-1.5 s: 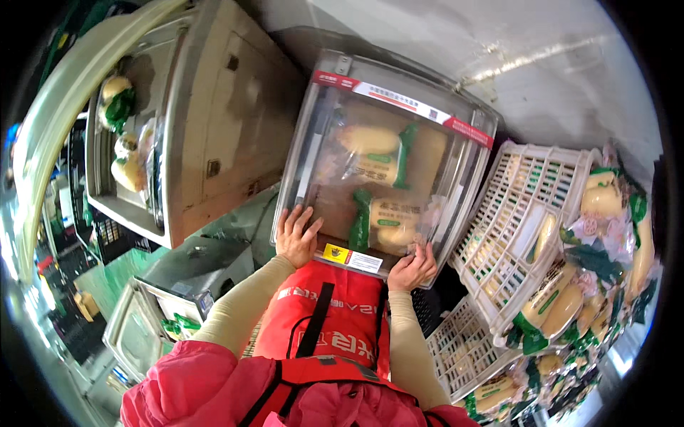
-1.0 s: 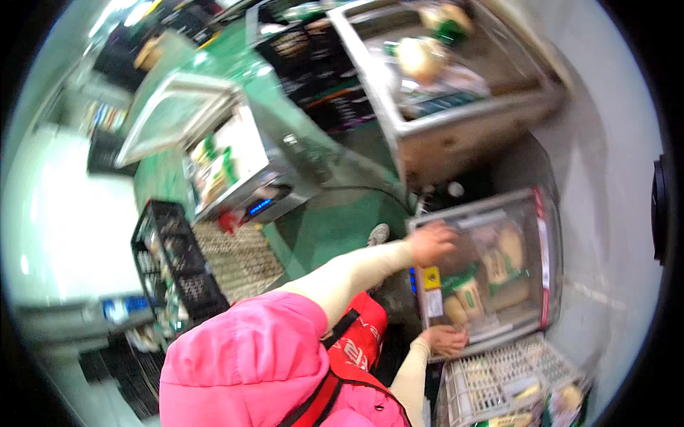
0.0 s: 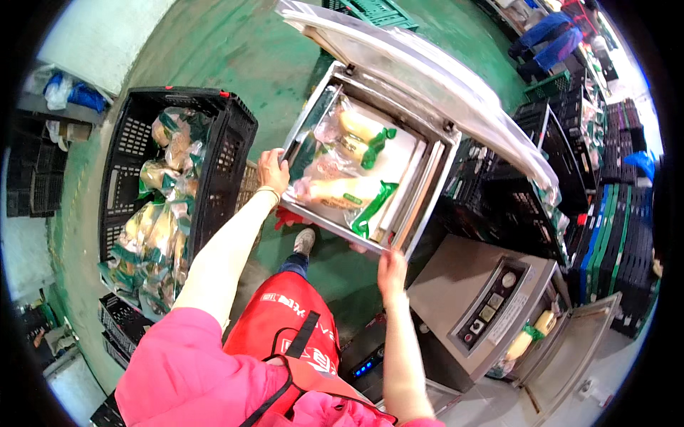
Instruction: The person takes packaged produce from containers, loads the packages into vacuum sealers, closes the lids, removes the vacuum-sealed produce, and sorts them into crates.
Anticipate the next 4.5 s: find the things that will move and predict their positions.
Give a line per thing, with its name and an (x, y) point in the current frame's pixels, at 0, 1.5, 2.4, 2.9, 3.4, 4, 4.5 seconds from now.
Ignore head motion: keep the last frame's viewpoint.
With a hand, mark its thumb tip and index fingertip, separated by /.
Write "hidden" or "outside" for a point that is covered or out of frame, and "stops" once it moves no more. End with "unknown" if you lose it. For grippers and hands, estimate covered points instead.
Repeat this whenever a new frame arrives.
green-trimmed lotus root package: (356, 133) (335, 189) outside outside hidden hidden hidden
left hand: (285, 162)/(282, 151) (365, 228)/(325, 210) outside outside outside (320, 256)/(315, 242) (305, 199)/(279, 191)
right hand: (385, 257)/(386, 254) (354, 196)/(355, 177) (262, 320)/(256, 318) (249, 383)/(241, 382) (285, 363)/(276, 358) (345, 168)/(347, 161) (352, 161)/(350, 165)

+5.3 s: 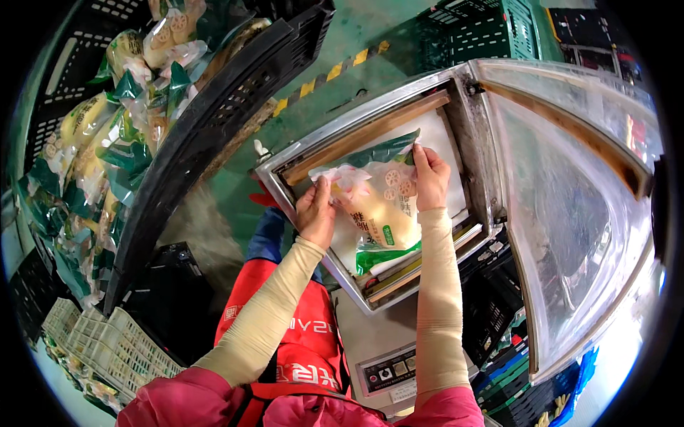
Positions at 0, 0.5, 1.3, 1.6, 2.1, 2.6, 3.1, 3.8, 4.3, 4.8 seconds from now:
green-trimmed lotus root package: (376, 205) (366, 192) (359, 192) (362, 193) (366, 194) (366, 195) (366, 196) (365, 197) (361, 199) (369, 200)
left hand: (323, 178)/(338, 175) (317, 169)/(319, 167) (313, 164)/(309, 164) (312, 164)/(322, 162) (313, 165)/(320, 168) (319, 170)/(322, 169) (325, 173)/(331, 187) (322, 168)/(322, 183) (322, 172)/(326, 179) (329, 190)/(310, 174)
right hand: (417, 149)/(409, 153) (409, 128)/(402, 141) (402, 119)/(408, 131) (398, 123)/(401, 108) (394, 128)/(386, 111) (397, 139)/(393, 122) (395, 130)/(405, 134) (398, 125)/(404, 131) (405, 125)/(409, 129) (401, 139)/(402, 144)

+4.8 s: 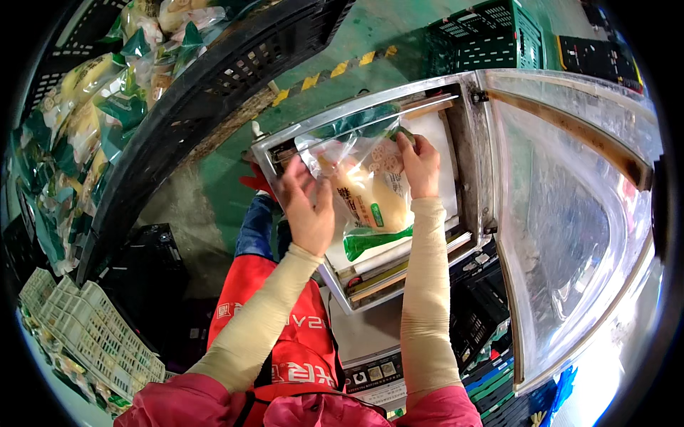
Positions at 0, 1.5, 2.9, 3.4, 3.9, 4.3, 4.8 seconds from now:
green-trimmed lotus root package: (367, 187) (380, 231) (377, 189) stops
left hand: (324, 177)/(306, 158) (379, 274)/(387, 266) (332, 170)/(338, 167) (315, 162)/(328, 161) (308, 156)/(321, 156) (304, 153)/(313, 153) (307, 157)/(314, 155)
right hand: (401, 136)/(401, 142) (425, 200)/(417, 184) (409, 137)/(405, 138) (408, 123)/(402, 129) (406, 118)/(402, 126) (406, 115)/(414, 112) (410, 133)/(403, 115)

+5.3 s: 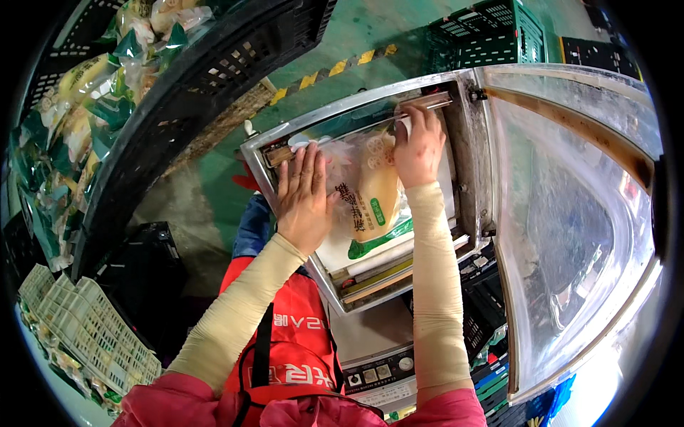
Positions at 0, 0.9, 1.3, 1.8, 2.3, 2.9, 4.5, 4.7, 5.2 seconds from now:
green-trimmed lotus root package: (366, 187) (358, 185) (379, 191) stops
clear vacuum sealer lid with red label: (572, 213) (572, 213) (572, 213) (485, 225) (390, 183) (390, 181) (393, 187) (397, 187) (397, 191)
left hand: (334, 192)/(322, 153) (329, 187)/(317, 146) (295, 131)/(310, 113) (528, 197)/(532, 168) (300, 175)/(328, 165) (279, 166)/(310, 156) (344, 241)/(336, 230) (346, 243)/(337, 231) (334, 250)/(325, 240)
right hand: (405, 130)/(409, 112) (388, 123)/(395, 114) (452, 277)/(470, 263) (480, 343)/(491, 328) (361, 297)/(373, 289) (343, 292)/(359, 285) (335, 403)/(344, 403) (336, 405)/(342, 404) (419, 378)/(420, 378)

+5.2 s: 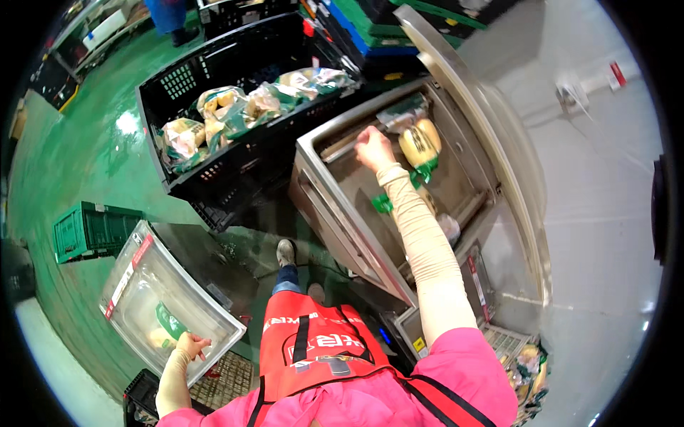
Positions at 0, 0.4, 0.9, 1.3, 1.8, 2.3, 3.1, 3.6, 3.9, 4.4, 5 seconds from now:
vacuum-sealed lotus root package: (417, 139) (406, 143) (443, 166) (437, 179) (439, 178) (439, 203) (434, 170) (454, 318) (466, 375) outside outside
vacuum-sealed lotus root package: (421, 208) (421, 208) (421, 208) (421, 208) (421, 208) (421, 208) (424, 217) (440, 372) (442, 408) outside outside
loose lotus root bag: hidden hidden hidden hidden (212, 107) (221, 114) (212, 55) (415, 184) (447, 192) (455, 194) (464, 207)
loose lotus root bag: hidden hidden hidden hidden (219, 136) (243, 148) (186, 90) (329, 202) (387, 172) (405, 153) (396, 131)
left hand: (209, 341)/(207, 347) (210, 351)/(208, 358) (207, 348)/(205, 355) (205, 339)/(203, 345) (209, 276)/(205, 268) (230, 150)/(224, 133) (185, 38)/(187, 35) (350, 73)/(346, 84) (422, 107)/(415, 101) (453, 130)/(455, 112) (410, 116)/(407, 94)
right hand: (363, 142)/(363, 139) (397, 110)/(402, 104) (471, 152)/(469, 153) (454, 201)/(450, 203) (460, 208)/(460, 207) (458, 233)/(469, 233) (469, 189)/(468, 186) (478, 348)/(474, 344) (470, 403)/(471, 395) outside outside

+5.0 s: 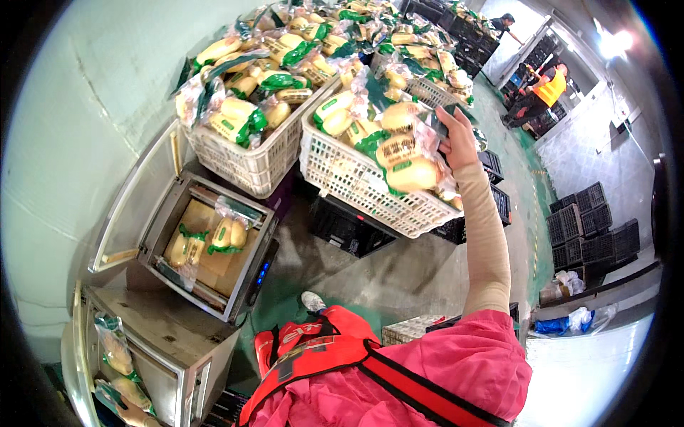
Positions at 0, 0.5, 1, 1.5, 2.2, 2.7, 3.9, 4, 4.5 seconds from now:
loose lotus root bag: (128, 395) (126, 388) (131, 392) (137, 416) (142, 396) (145, 397) (153, 393) stops
left hand: (116, 396)/(110, 400) (124, 394)/(120, 402) (137, 400)/(128, 399) (143, 424)/(141, 425) (143, 414)/(140, 414) (157, 424)/(158, 420) (172, 416)/(172, 407) (173, 416)/(172, 407) (168, 414)/(175, 415)
right hand: (439, 110)/(439, 113) (442, 148)/(455, 148) (318, 178)/(311, 172) (139, 365)/(133, 363) (129, 366)/(123, 364) (109, 359)/(107, 358) (129, 396)/(123, 403) (129, 396)/(126, 405) (132, 383)/(125, 383)

